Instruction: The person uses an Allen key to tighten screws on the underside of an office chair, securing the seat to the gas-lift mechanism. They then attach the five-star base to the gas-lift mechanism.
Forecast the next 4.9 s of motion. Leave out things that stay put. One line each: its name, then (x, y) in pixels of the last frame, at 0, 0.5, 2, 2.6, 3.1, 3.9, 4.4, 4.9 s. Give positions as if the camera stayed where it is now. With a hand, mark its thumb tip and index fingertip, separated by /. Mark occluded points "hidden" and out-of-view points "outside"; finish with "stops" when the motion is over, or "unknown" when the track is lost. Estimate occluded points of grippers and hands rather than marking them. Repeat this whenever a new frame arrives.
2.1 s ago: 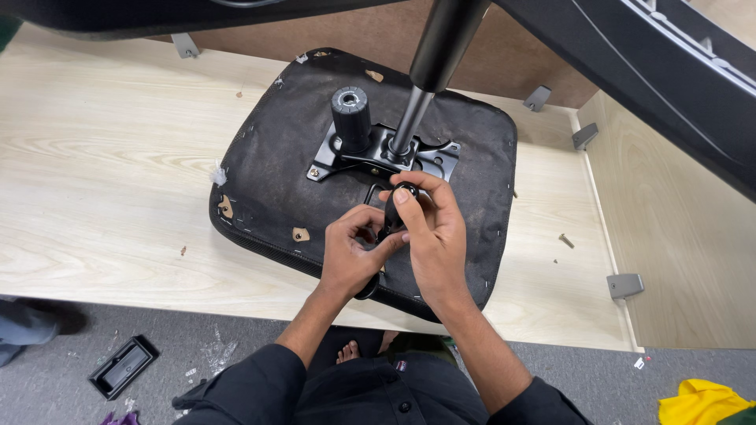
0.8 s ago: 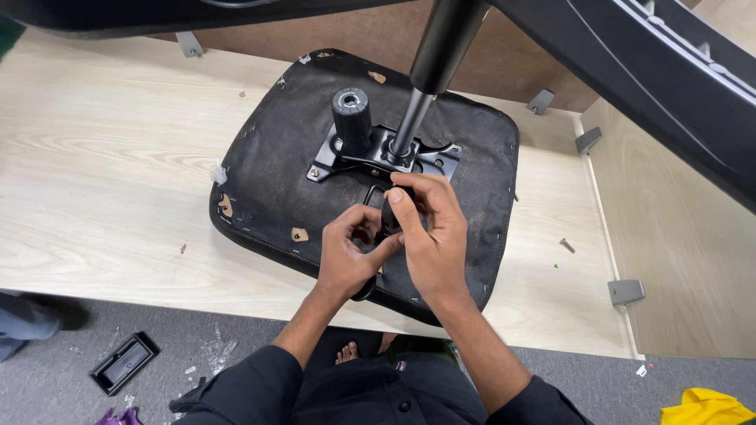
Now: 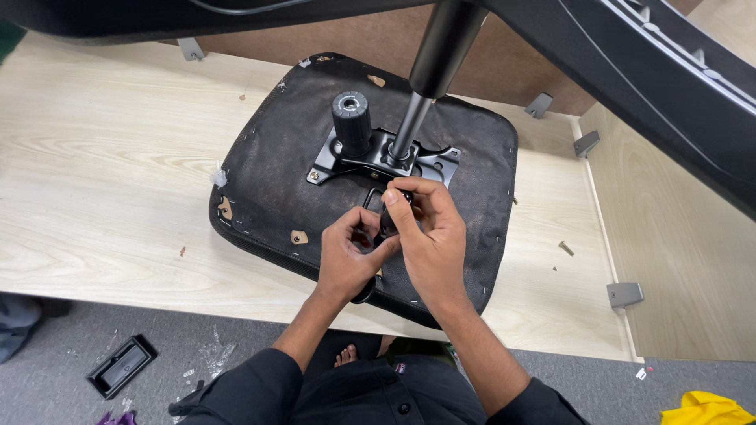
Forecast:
right hand: (394, 197)/(393, 187) (405, 195)/(393, 187) (392, 193)/(386, 185) (396, 194)/(397, 185) (395, 193)/(399, 184) (410, 193)/(401, 182) stops

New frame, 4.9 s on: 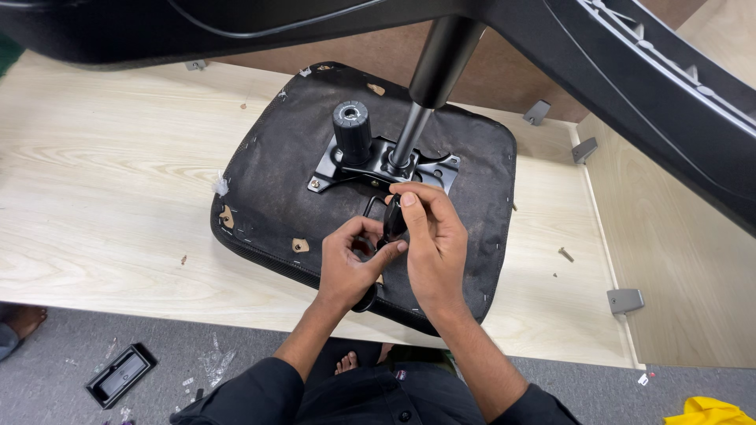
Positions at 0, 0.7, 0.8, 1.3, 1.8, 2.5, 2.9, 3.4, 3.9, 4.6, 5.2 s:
right hand: (408, 199)/(396, 192) (391, 206)/(392, 195) (395, 207)/(392, 196) (400, 204)/(400, 199) (402, 205)/(399, 195) (402, 203)/(400, 196) (412, 198)/(394, 193) (410, 200)/(396, 193) (410, 204)/(404, 190) (394, 205)/(400, 191) (395, 209)/(401, 196)

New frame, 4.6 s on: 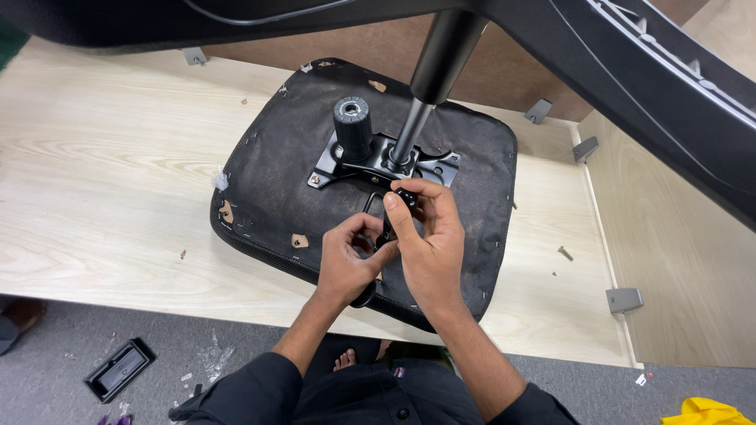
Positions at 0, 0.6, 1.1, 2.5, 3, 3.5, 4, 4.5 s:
right hand: (394, 201)/(400, 187) (394, 205)/(400, 192) (394, 204)/(401, 188) (405, 201)/(400, 189) (406, 197)/(402, 187) (405, 198)/(402, 187) (411, 197)/(403, 187) (406, 201)/(400, 189)

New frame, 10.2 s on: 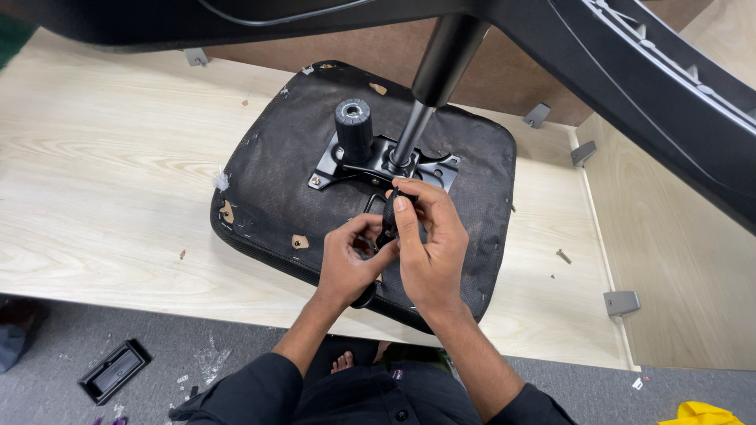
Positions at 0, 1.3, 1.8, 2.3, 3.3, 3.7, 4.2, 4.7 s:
black-handled screwdriver: (390, 220) (392, 223) (393, 222) (393, 221) (396, 228) (403, 228) (402, 227) (397, 223)
left hand: (401, 243)/(395, 229) (405, 247)/(391, 237) (404, 243)/(391, 233) (402, 244)/(391, 233) (384, 263)/(375, 266) (376, 275)/(372, 261) (371, 278)/(369, 259) (371, 274)/(372, 270)
right hand: (402, 204)/(399, 187) (398, 201)/(410, 193) (401, 201)/(407, 189) (397, 204)/(405, 191) (406, 204)/(418, 195) (420, 206)/(429, 194) (416, 205)/(422, 197) (417, 205)/(408, 192)

